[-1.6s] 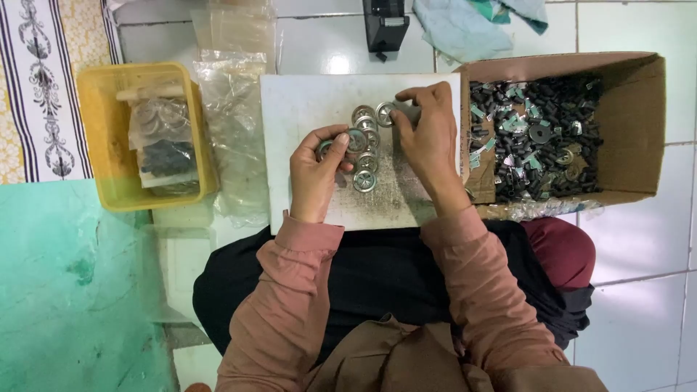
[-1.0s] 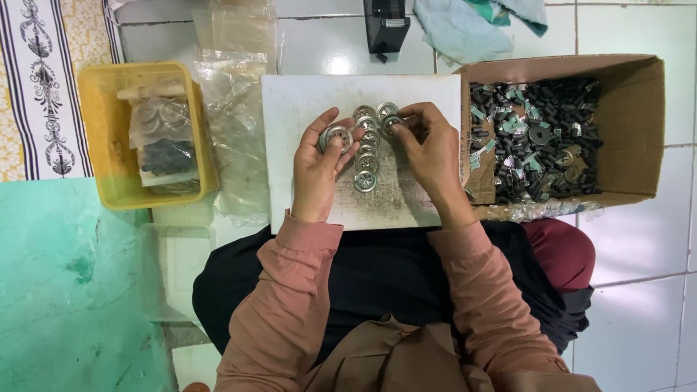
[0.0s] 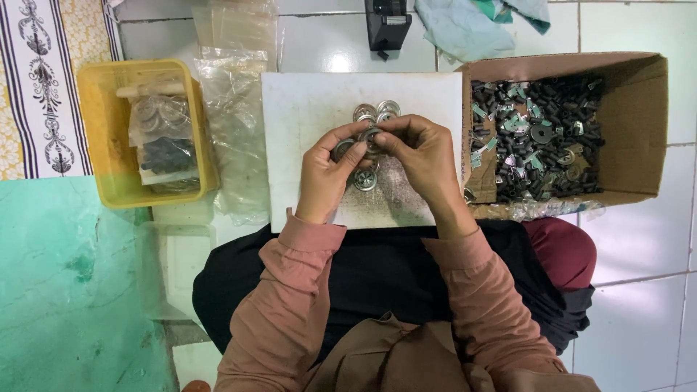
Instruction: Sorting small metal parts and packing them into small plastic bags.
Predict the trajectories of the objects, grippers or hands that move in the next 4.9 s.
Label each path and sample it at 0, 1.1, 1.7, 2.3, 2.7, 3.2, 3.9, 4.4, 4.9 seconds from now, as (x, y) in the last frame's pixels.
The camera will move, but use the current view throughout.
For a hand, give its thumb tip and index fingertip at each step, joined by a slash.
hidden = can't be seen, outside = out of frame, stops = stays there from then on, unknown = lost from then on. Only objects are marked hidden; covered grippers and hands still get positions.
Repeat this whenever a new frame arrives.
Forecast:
stack of round metal discs: (345, 150) (333, 131) (324, 135) (340, 154) (356, 210) (365, 228) (341, 195) (349, 181) (345, 180)
round silver metal disc: (375, 139) (386, 128) (397, 132) stops
round silver metal disc: hidden (348, 124) (394, 145) (395, 153) (402, 151) stops
round silver metal disc: hidden hidden hidden hidden hidden (372, 220) (397, 168) (391, 149) (393, 145)
round silver metal disc: hidden hidden hidden hidden hidden hidden hidden (358, 175) (394, 163)
left hand: (366, 142)/(365, 122) (339, 131)/(336, 111) (332, 135)/(323, 99) (343, 158)/(338, 129) (368, 210)/(366, 187) (366, 221)/(369, 197) (347, 194)/(345, 171) (352, 189)/(348, 159) (349, 181)/(345, 154)
right hand: (374, 137)/(381, 125) (386, 122)/(390, 114) (390, 144)/(399, 129) (385, 147)/(392, 136) (377, 204)/(380, 194) (385, 230)/(390, 218) (406, 175)/(410, 160) (398, 153)/(403, 141) (398, 166)/(403, 153)

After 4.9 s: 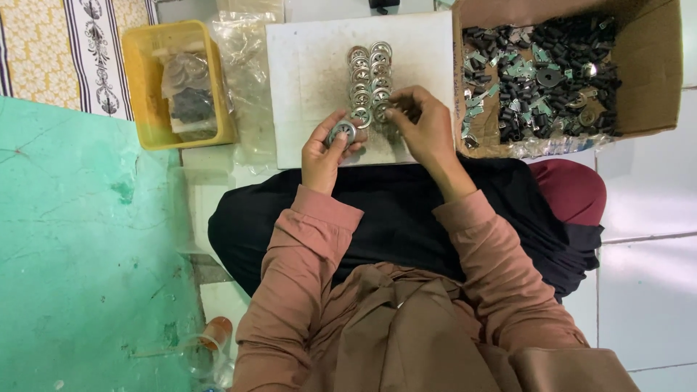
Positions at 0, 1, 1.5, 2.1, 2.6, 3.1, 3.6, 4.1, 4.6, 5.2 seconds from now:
stack of round metal discs: (342, 133) (318, 130) (331, 132) (335, 130) (328, 126) (343, 138) (337, 129) (331, 134) (329, 128) hidden
round silver metal disc: hidden hidden hidden hidden hidden (366, 125) (379, 116) hidden hidden hidden
round silver metal disc: hidden hidden hidden hidden hidden hidden (346, 122) (360, 124) (382, 124) (381, 122)
left hand: (345, 133)/(341, 110) (321, 125)/(315, 102) (336, 127)/(337, 105) (326, 123)/(334, 99) (327, 123)/(326, 104) (359, 132)/(356, 115) (339, 125)/(337, 114) (342, 125)/(341, 113) (330, 126)/(329, 109) (347, 124)/(347, 118)
right hand: (388, 114)/(391, 101) (365, 132)/(368, 117) (348, 127)/(350, 115) (337, 138)/(342, 128) (383, 115)/(385, 106) (371, 119)/(373, 110) (381, 112)/(384, 104) (365, 124)/(369, 109) (382, 121)/(384, 110) (378, 130)/(379, 125)

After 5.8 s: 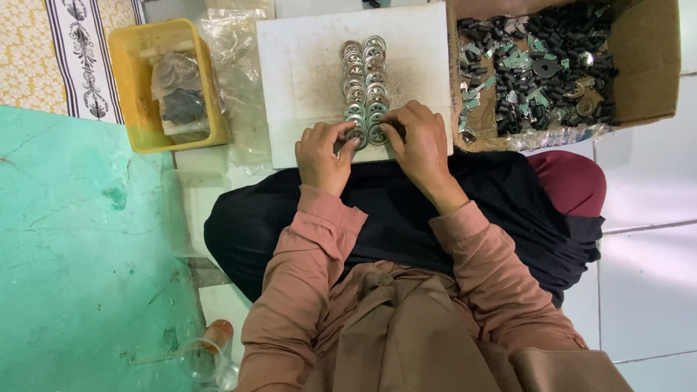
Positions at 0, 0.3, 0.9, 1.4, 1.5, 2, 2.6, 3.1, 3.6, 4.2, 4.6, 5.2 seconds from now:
left hand: (361, 139)/(355, 127) (351, 122)/(340, 102) (341, 61)/(336, 50) (341, 53)/(338, 48) (337, 51)/(338, 46) (340, 54)/(335, 45) (324, 90)/(318, 62) (356, 153)/(337, 124) (353, 148)/(337, 127) (355, 145)/(336, 124) (360, 143)/(345, 108) (357, 137)/(331, 97)
right hand: (381, 125)/(383, 122) (397, 109)/(395, 100) (384, 51)/(382, 37) (378, 48)/(374, 38) (378, 49)/(374, 39) (376, 49)/(374, 36) (392, 84)/(388, 61) (372, 152)/(380, 125) (374, 152)/(379, 130) (373, 148)/(379, 126) (374, 143)/(379, 121) (376, 134)/(383, 108)

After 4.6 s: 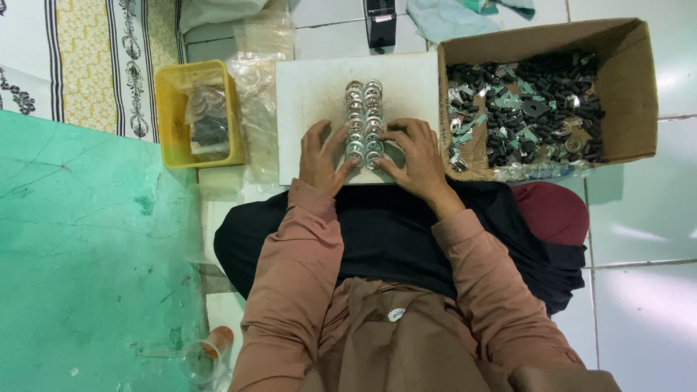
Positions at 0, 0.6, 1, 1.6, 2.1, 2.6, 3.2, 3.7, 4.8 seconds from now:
left hand: (363, 159)/(351, 128) (361, 154)/(339, 119) (362, 151)/(343, 120) (359, 148)/(338, 117) (356, 117)/(345, 100) (354, 116)/(342, 96) stops
right hand: (374, 159)/(379, 139) (376, 151)/(383, 128) (374, 150)/(383, 125) (371, 144)/(383, 114) (371, 145)/(386, 114) (372, 144)/(387, 112) (378, 84)/(363, 83) (386, 84)/(371, 76) (391, 103)/(384, 94)

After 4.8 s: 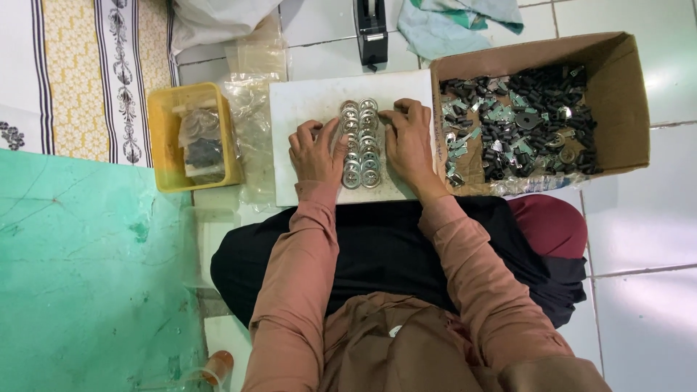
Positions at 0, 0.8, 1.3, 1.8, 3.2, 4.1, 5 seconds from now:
small clear plastic bag: hidden hidden hidden hidden (226, 176) (228, 146) (292, 244)
left hand: (348, 135)/(339, 121) (352, 134)/(347, 119) (339, 131)/(335, 115) (323, 139)/(322, 120) (235, 182)/(237, 171) (220, 176)/(222, 166) (281, 194)/(274, 173)
right hand: (388, 126)/(380, 116) (385, 127)/(377, 118) (392, 141)/(385, 126) (399, 161)/(393, 145) (261, 196)/(246, 182) (259, 131)/(243, 104) (328, 279)/(315, 267)

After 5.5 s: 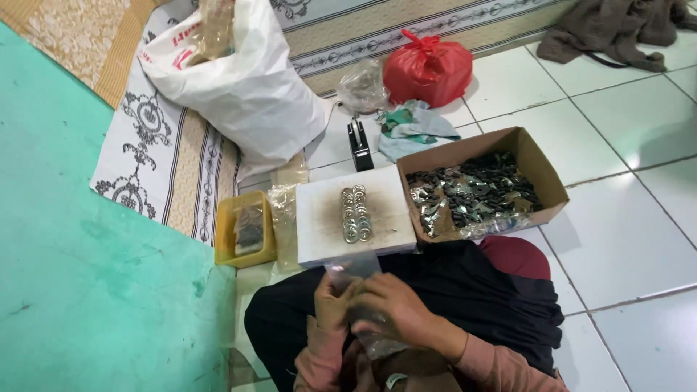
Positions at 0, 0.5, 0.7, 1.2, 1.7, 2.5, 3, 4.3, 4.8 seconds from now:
small clear plastic bag: (363, 299) (403, 328) (405, 340) (411, 358) (399, 317) (393, 247) (394, 218) (379, 251) (381, 256)
left hand: (360, 287)/(349, 267) (400, 305)/(391, 280) (403, 306)/(392, 289) (417, 322)/(405, 291) (415, 306)/(403, 285) (402, 273)/(398, 271) (359, 253)/(360, 257) (383, 251)/(375, 228) (371, 246)/(373, 228)
right hand: (353, 331)/(350, 306) (389, 296)/(384, 272) (398, 299)/(392, 283) (401, 317)/(397, 304) (407, 300)/(403, 290) (403, 224)/(401, 218) (436, 185)/(432, 185) (399, 241)/(384, 245) (383, 249)/(381, 246)

